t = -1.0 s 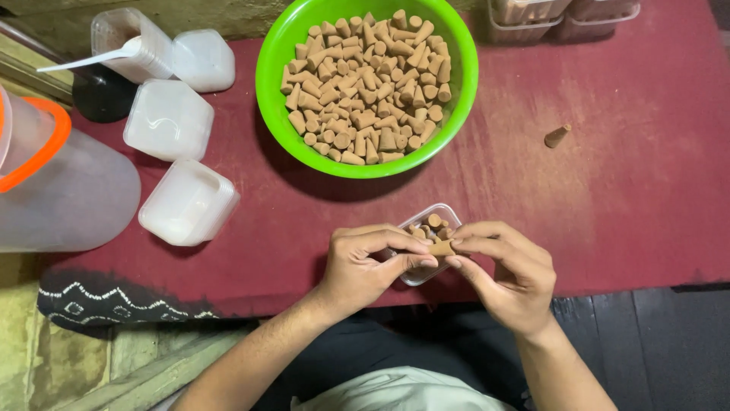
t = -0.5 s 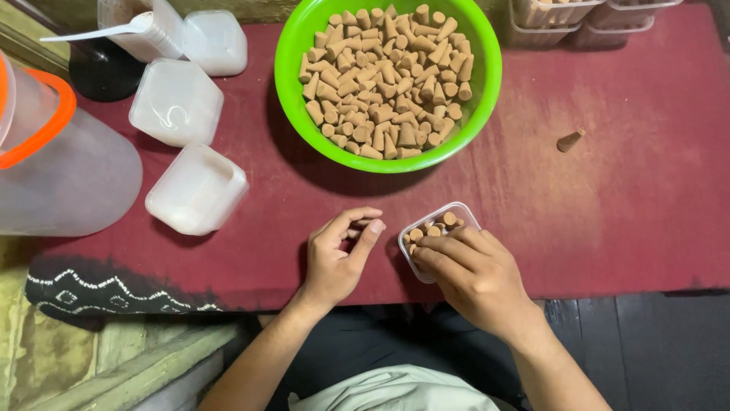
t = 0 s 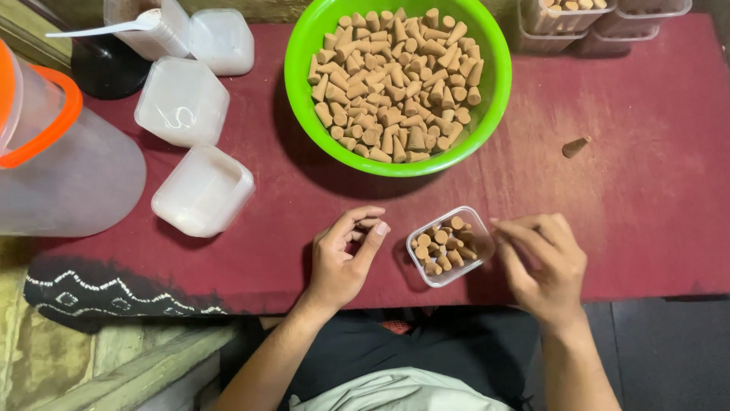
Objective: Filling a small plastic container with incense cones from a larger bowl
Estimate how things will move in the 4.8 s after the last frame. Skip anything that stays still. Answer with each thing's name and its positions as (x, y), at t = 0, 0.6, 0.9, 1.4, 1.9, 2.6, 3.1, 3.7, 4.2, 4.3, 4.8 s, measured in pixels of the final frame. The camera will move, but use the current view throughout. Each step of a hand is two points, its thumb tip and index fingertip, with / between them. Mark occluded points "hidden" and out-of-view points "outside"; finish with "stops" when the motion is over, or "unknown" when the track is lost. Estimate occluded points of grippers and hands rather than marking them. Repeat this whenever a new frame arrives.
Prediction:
tan incense cone: hidden hidden hidden hidden (406, 102) (507, 243) (510, 246) (463, 257) (444, 257) (443, 256) hidden
left hand: (380, 226)/(381, 211) (355, 131)/(371, 95) (355, 134)/(362, 136) (366, 120)/(355, 122) (402, 109)/(413, 91) (498, 242)/(521, 231) (443, 271)/(444, 266) (443, 287)/(436, 264) (434, 287)/(433, 262) (431, 285)/(433, 263) (432, 293)/(424, 264)
right hand: (498, 234)/(491, 224) (518, 223)/(512, 217) (520, 226)/(515, 220) (518, 227)/(515, 218) (519, 227)/(515, 218) (503, 251)/(513, 237) (502, 254)/(517, 238) (456, 265)/(463, 260) (452, 262)/(449, 264) (451, 260)/(449, 261) (440, 279)/(429, 251)

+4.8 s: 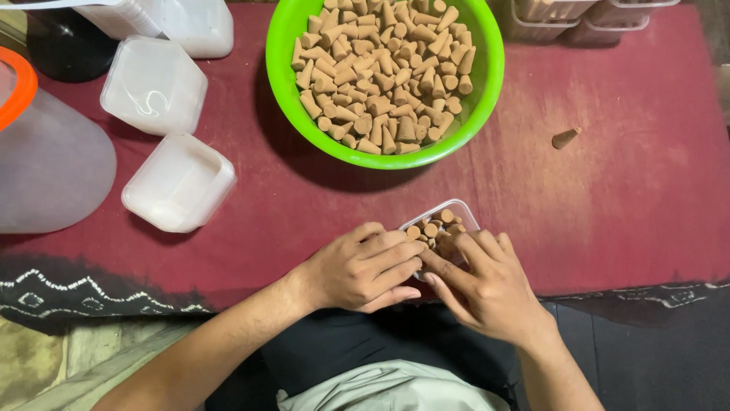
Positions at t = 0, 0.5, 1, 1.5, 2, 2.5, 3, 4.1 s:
tan incense cone: hidden hidden hidden hidden hidden (477, 221) (462, 252) hidden
left hand: (422, 290)/(413, 261) (423, 299)/(425, 260) (434, 217)/(430, 193) (421, 71)/(424, 71) (428, 67)/(422, 67) (478, 225)/(488, 213) (451, 250)/(461, 245) (367, 222)/(374, 220)
right hand: (429, 276)/(419, 247) (507, 229)/(509, 216) (519, 225)/(519, 214) (530, 230)/(525, 225) (535, 231)/(528, 227) (529, 235)/(529, 231) (464, 256)/(466, 250) (493, 235)/(489, 222)

